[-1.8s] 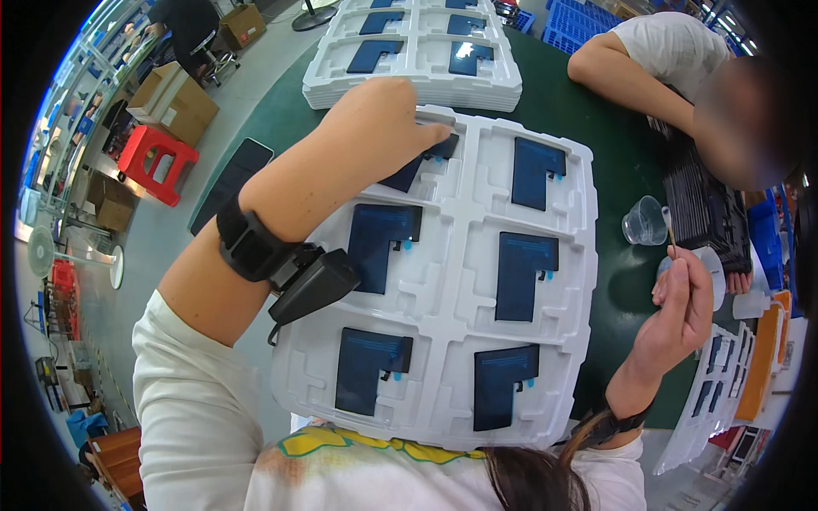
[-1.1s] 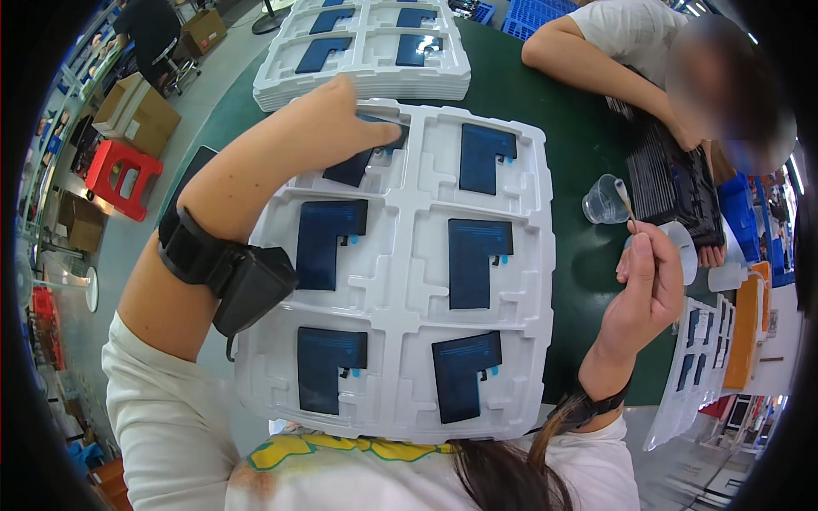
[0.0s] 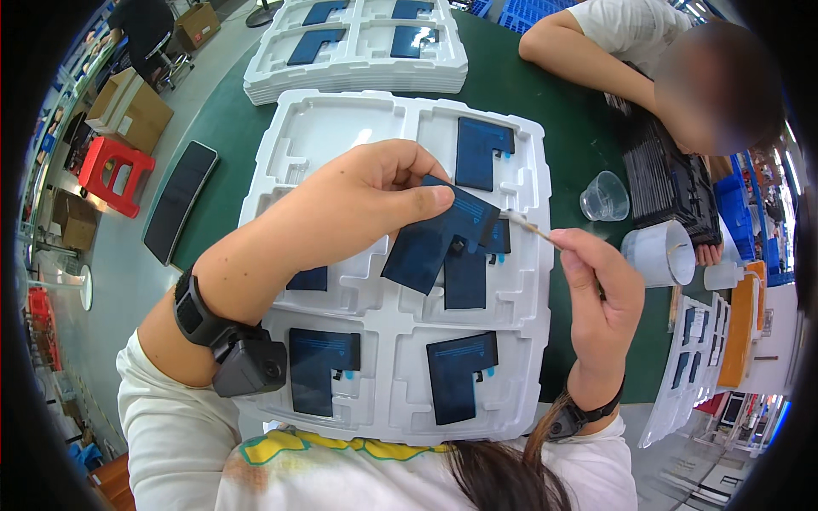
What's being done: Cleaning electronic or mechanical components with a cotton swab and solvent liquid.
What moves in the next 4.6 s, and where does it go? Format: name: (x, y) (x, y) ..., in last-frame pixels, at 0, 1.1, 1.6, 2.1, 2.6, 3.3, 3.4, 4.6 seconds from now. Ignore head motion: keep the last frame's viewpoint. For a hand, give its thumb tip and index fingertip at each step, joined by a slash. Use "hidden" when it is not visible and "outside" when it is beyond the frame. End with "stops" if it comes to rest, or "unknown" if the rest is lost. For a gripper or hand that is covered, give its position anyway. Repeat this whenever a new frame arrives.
wooden cotton swab: (532, 229) (535, 221) (532, 222) (525, 233) (528, 230) (529, 236) (531, 233) (521, 250)
right hand: (571, 249)/(565, 233) (562, 246)/(562, 228) (558, 243)/(558, 229) (560, 249)/(557, 235) (562, 248)/(560, 234) (559, 258)/(555, 245) (562, 255)/(559, 242) (562, 262)/(558, 249)

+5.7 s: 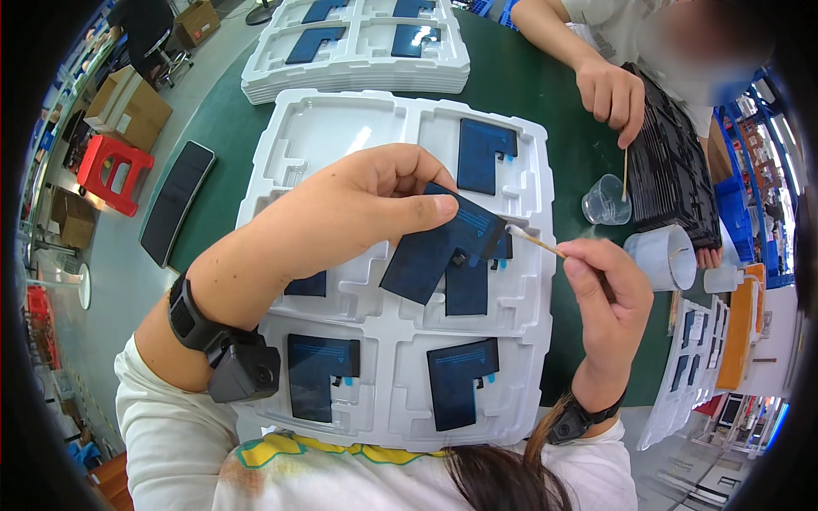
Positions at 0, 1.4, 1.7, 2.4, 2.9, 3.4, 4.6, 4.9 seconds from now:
dark blue L-shaped component: (432, 239) (431, 241) (432, 238) (433, 236) (315, 131) (325, 147) stops
wooden cotton swab: (536, 241) (524, 250) (529, 274) (549, 241) (647, 199) (624, 210) (616, 218) (611, 218)
left hand: (448, 209)/(447, 200) (454, 214)/(450, 204) (452, 209)/(449, 199) (447, 206)/(446, 198) (317, 98)/(317, 92) (324, 131)/(320, 111) (332, 263)/(313, 202) (329, 270)/(310, 208)
right hand: (569, 263)/(568, 251) (561, 269)/(558, 259) (566, 283)/(563, 273) (578, 262)/(574, 249) (660, 241)/(661, 218) (644, 222)/(640, 211) (625, 215)/(622, 211) (626, 216)/(624, 211)

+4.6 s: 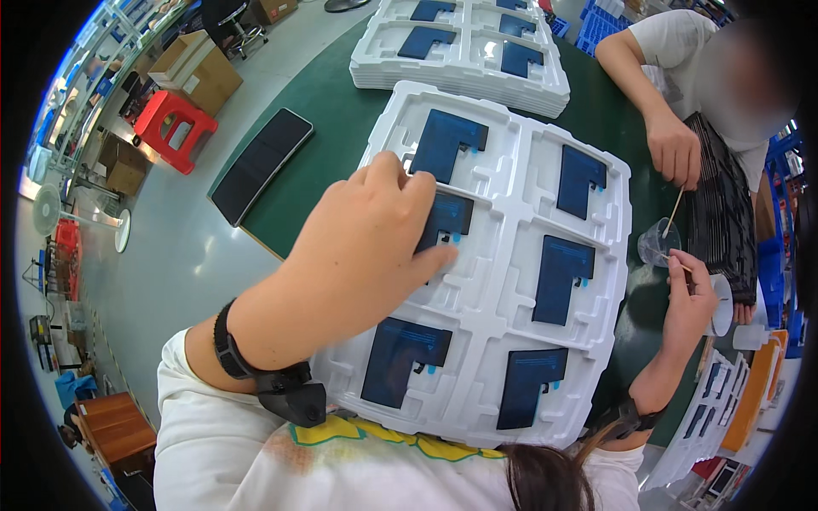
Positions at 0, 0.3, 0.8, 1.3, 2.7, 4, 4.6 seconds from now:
dark blue L-shaped component: (441, 220) (441, 220) (441, 220) (426, 248) stops
wooden cotton swab: (674, 262) (670, 261) (675, 265) (674, 267) (666, 271) (688, 260) (666, 277)
left hand: (432, 255)/(425, 194) (428, 261)/(420, 199) (430, 248)/(420, 209) (419, 239)/(423, 204) (427, 225)/(435, 211) (424, 224)/(424, 210) (425, 218)/(426, 209)
right hand: (681, 260)/(680, 256) (683, 261)/(681, 257) (686, 266)/(683, 264) (690, 268)/(687, 268) (686, 284)/(685, 286) (692, 307)/(694, 299) (681, 310)/(682, 302)

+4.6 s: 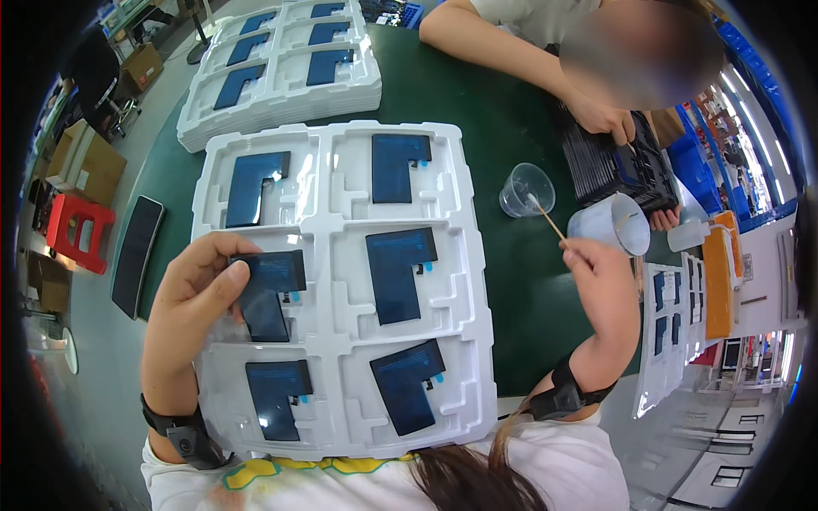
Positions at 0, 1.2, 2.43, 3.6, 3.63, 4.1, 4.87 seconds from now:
dark blue L-shaped component: (266, 291) (253, 286) (305, 311) (305, 313) (304, 313) (304, 311) hidden
wooden cotton swab: (547, 218) (558, 199) (402, 279) (410, 279) (409, 279) (409, 307) (428, 262)
left hand: (243, 266)/(252, 255) (231, 267)/(242, 250) (294, 282)/(308, 274) stops
right hand: (578, 245)/(577, 236) (593, 226)/(593, 211) (463, 289)/(453, 272) (470, 291)/(461, 275) (469, 290)/(460, 275) (474, 303)/(459, 288) (481, 279)/(474, 264)

